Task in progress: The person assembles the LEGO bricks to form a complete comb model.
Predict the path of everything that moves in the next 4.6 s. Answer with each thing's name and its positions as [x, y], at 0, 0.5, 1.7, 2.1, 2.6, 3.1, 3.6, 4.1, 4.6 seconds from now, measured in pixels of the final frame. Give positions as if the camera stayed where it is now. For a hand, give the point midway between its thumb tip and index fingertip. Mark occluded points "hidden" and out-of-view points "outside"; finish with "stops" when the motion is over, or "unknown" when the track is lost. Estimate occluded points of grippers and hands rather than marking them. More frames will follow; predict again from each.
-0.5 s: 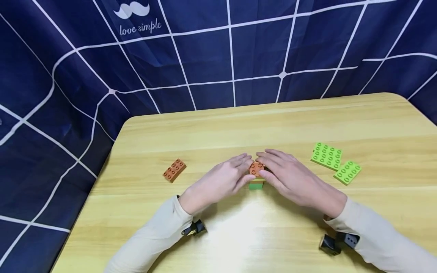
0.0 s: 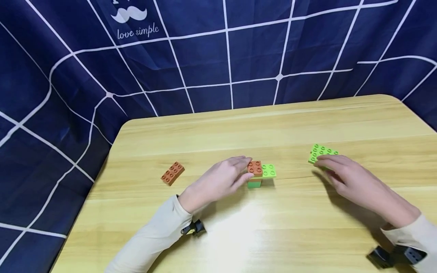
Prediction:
lime green 2x4 LEGO plate: [345, 174] [345, 175] [351, 177] [348, 172] [342, 165] [334, 160] [329, 159] [322, 159] [319, 156]
right hand: [328, 168] [354, 176] [356, 179] [353, 172] [348, 163] [340, 160] [334, 161] [329, 159] [325, 156]

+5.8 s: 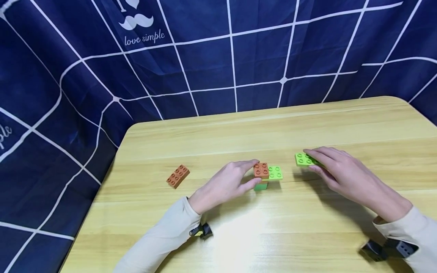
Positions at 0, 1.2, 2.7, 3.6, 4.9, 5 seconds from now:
lime green 2x4 LEGO plate: [310, 159] [276, 163] [269, 167] stops
right hand: [314, 158] [278, 163] [273, 168] [272, 167] [272, 163] [273, 163]

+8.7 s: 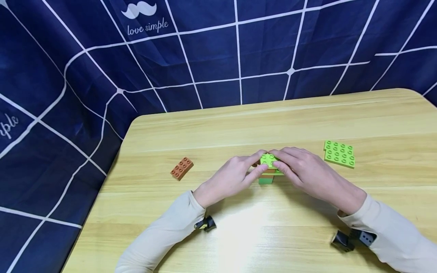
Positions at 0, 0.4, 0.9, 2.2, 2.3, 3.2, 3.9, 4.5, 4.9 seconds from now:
left hand: [274, 159] [273, 159] [274, 160] [275, 161] [274, 161] [273, 161] [242, 155] [181, 175] [180, 174]

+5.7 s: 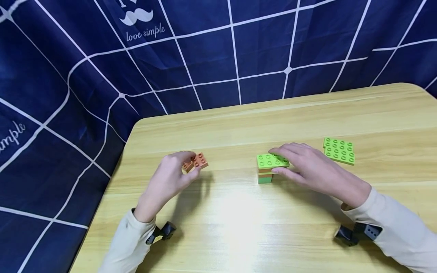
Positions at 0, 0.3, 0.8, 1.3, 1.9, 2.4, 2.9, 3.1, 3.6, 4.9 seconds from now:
brown 2x2 LEGO brick: [200, 162] [220, 158] [246, 157] [257, 159] [264, 157] [262, 156] [267, 155] [267, 155] [266, 154] [267, 157]
left hand: [204, 165] [224, 161] [251, 158] [263, 159] [270, 159] [269, 157] [270, 150] [270, 150] [269, 149] [270, 153]
right hand: [277, 162] [278, 162] [279, 161] [278, 158] [275, 154] [270, 155] [273, 156] [273, 155] [272, 150] [310, 138]

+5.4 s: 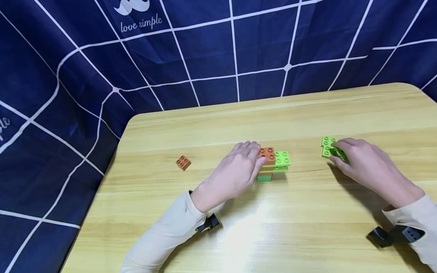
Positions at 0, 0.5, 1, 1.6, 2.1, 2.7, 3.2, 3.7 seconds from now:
lime green 2x4 LEGO plate: [336, 154] [335, 157] [334, 157] [331, 151] [313, 136] [288, 136] [285, 147] [277, 150]
right hand: [340, 153] [340, 157] [345, 159] [340, 151] [322, 138] [292, 136] [288, 148] [280, 149]

